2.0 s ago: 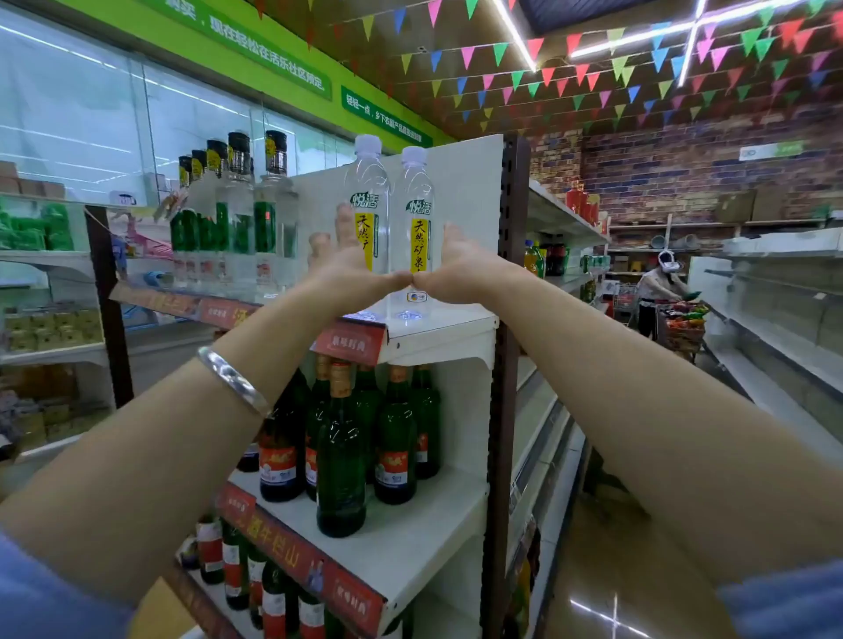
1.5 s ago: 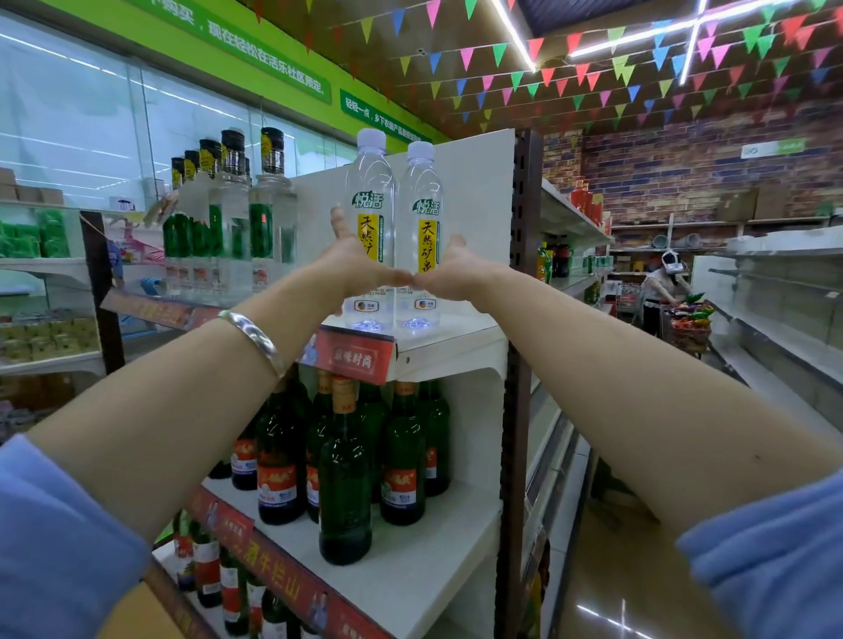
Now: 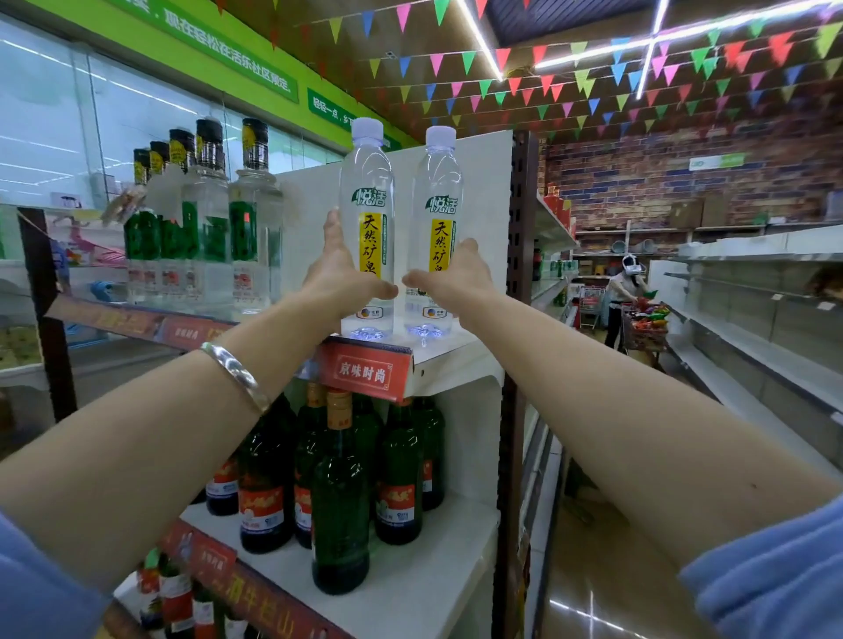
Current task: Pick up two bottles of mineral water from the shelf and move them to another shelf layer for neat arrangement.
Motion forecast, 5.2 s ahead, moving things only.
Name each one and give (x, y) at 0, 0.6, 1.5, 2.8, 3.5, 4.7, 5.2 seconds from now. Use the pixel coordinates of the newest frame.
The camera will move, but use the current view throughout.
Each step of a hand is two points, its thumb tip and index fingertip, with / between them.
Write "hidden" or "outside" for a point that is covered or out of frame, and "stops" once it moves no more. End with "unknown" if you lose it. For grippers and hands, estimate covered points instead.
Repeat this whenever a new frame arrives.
clear water bottle with yellow label: (367, 232) (424, 176) (650, 120) outside (755, 291) (745, 286) (707, 284)
clear water bottle with yellow label: (436, 235) (489, 197) (768, 153) outside (829, 297) (788, 290) (736, 291)
left hand: (396, 293)/(326, 207) (455, 259)/(376, 146) (682, 281)/(563, 74) outside/(798, 237) (779, 339)/(721, 262) (755, 314)/(719, 268) (715, 308)/(688, 268)
right hand: (406, 273)/(453, 251) (453, 246)/(508, 213) (661, 247)/(701, 211) outside (787, 326)/(808, 302) (768, 307)/(769, 291) (719, 305)/(724, 293)

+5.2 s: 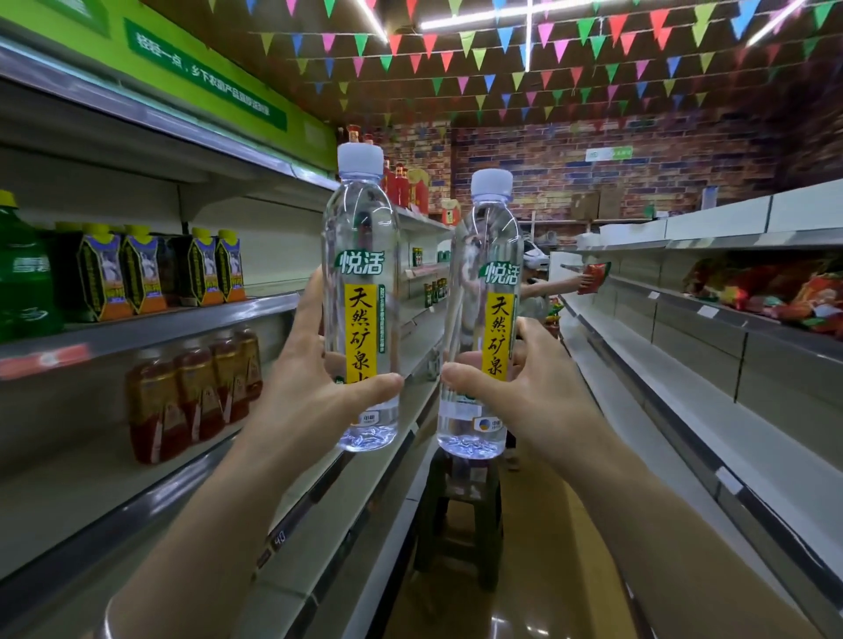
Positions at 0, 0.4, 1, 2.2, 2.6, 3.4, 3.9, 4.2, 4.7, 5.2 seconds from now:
clear water bottle with yellow label: (362, 299) (356, 263) (372, 269) (425, 259) (417, 262) (370, 248) (354, 235) (353, 233) (345, 236) (338, 240)
clear water bottle with yellow label: (482, 316) (444, 274) (436, 273) (466, 260) (452, 262) (393, 245) (375, 235) (370, 233) (360, 237) (359, 237)
left hand: (414, 376)/(330, 243) (393, 315)/(338, 228) (394, 311)/(358, 244) (439, 290)/(418, 243) (431, 290)/(411, 246) (383, 270)/(364, 234) (366, 260)/(345, 224) (363, 259)/(345, 222) (355, 260)/(337, 225) (350, 263)/(330, 227)
right hand: (434, 364)/(486, 314) (410, 308)/(441, 283) (413, 299)/(433, 286) (453, 279)/(463, 270) (441, 280)/(448, 270) (385, 265)/(387, 253) (366, 258)/(370, 246) (363, 255)/(364, 240) (355, 256)/(356, 244) (354, 256)/(356, 245)

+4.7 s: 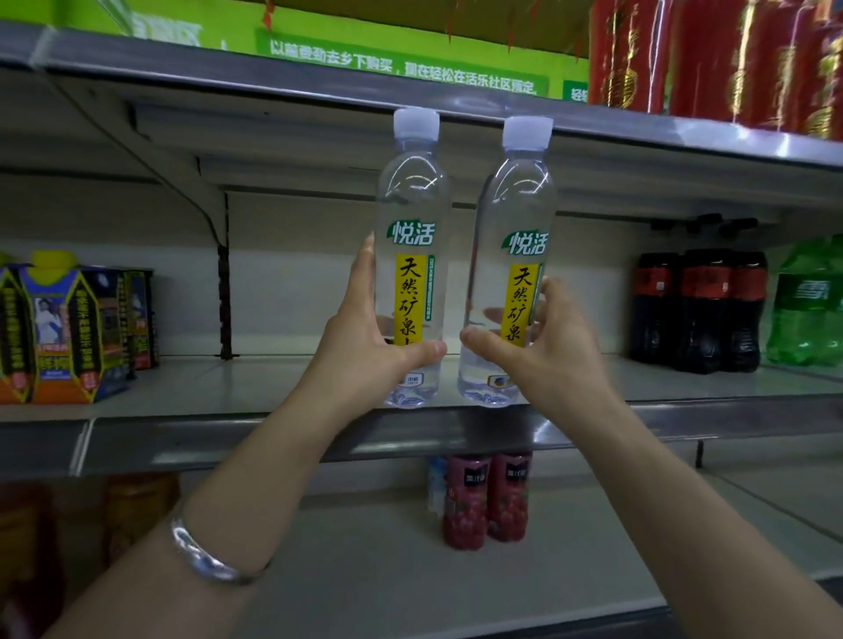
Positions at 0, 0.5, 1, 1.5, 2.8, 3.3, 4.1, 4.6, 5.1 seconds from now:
clear water bottle with yellow label: (412, 261) (400, 273) (395, 287) (389, 291) (369, 292) (354, 291) (338, 290) (334, 291) (331, 292)
clear water bottle with yellow label: (508, 265) (503, 265) (488, 283) (471, 291) (418, 293) (414, 294) (392, 290) (387, 292) (381, 293)
left hand: (449, 344)/(380, 225) (444, 350)/(377, 236) (435, 357)/(384, 255) (420, 357)/(379, 261) (391, 349)/(351, 292) (374, 346)/(332, 290) (353, 340)/(307, 282) stops
right hand: (460, 330)/(503, 287) (458, 329)/(498, 292) (448, 337)/(487, 293) (437, 331)/(472, 303) (385, 341)/(425, 311) (389, 346)/(417, 316) (367, 340)/(400, 314) (362, 337)/(396, 312) (357, 335)/(390, 311)

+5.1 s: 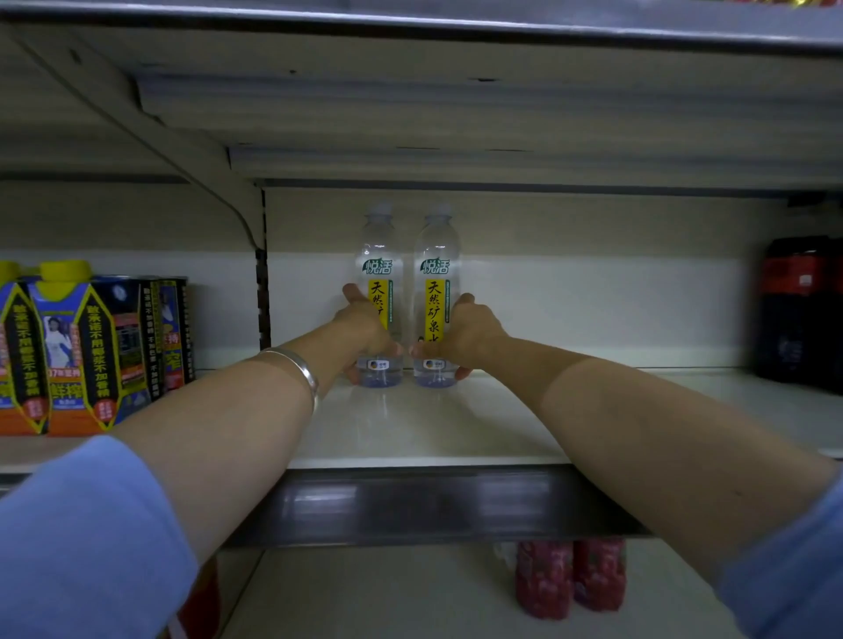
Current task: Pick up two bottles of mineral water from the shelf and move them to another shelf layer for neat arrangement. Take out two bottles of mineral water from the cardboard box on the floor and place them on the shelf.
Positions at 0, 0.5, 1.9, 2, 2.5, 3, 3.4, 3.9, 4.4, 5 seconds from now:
left hand: (400, 353)/(348, 293) (392, 336)/(336, 287) (395, 338)/(332, 279) (393, 328)/(325, 269) (406, 296)/(337, 242) (458, 259)/(395, 199) (541, 274)/(529, 242) (591, 450)/(562, 340) (691, 624)/(669, 475) outside
right hand: (410, 349)/(448, 320) (407, 346)/(446, 316) (414, 331)/(463, 298) (419, 329)/(459, 299) (452, 297)/(480, 272) (541, 336)/(550, 316) (626, 382)/(622, 360) (707, 461)/(697, 433) outside outside

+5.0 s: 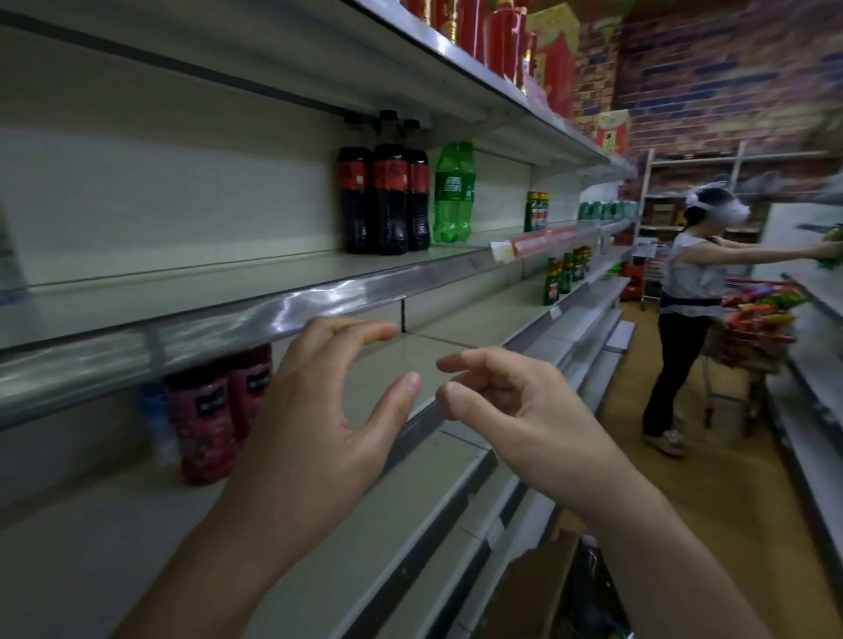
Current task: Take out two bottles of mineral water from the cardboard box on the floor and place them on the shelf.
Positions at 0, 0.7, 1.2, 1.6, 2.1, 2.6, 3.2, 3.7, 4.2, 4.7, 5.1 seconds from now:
left hand: (420, 378)/(412, 328) (520, 423)/(511, 380) (517, 450)/(511, 410) (539, 461)/(532, 424) (592, 476)/(582, 445) (638, 480)/(627, 457) (642, 500)/(631, 485) (624, 548)/(611, 543) (615, 579)/(600, 572) (613, 587)/(591, 572) (615, 591)/(579, 567)
right hand: (442, 389)/(433, 363) (528, 420)/(520, 399) (564, 451)/(559, 427) (590, 459)/(584, 436) (625, 470)/(620, 456) (643, 479)/(639, 470) (654, 519)/(651, 512) (651, 564)/(653, 560) (645, 602)/(647, 587) outside/(631, 607) outside/(614, 617)

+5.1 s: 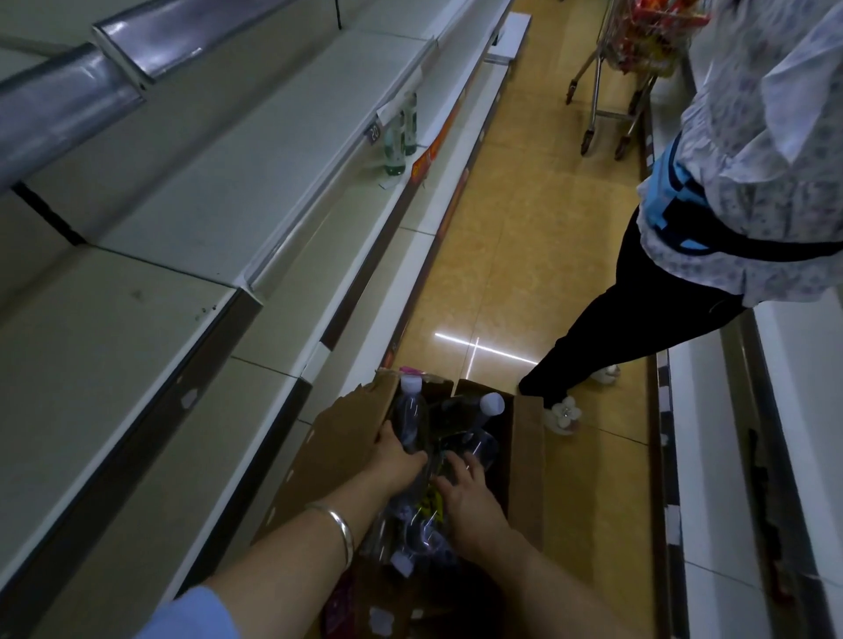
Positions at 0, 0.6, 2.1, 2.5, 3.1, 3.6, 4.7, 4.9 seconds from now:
clear water bottle with yellow label: (407, 439) (408, 439) (415, 458) (408, 453) (410, 450) (392, 422) outside hidden
clear water bottle with yellow label: (464, 465) (469, 460) (478, 463) (481, 454) (485, 427) (486, 386) (145, 173) hidden
left hand: (428, 450)/(392, 416) (425, 442)/(389, 417) (437, 464)/(396, 417) (430, 462)/(397, 420) (419, 430)/(415, 392) (420, 424)/(395, 364) unknown
right hand: (436, 525)/(430, 464) (433, 532)/(423, 466) (457, 478)/(481, 431) (456, 473)/(480, 417) (458, 445)/(484, 387) (449, 407)/(481, 350) unknown

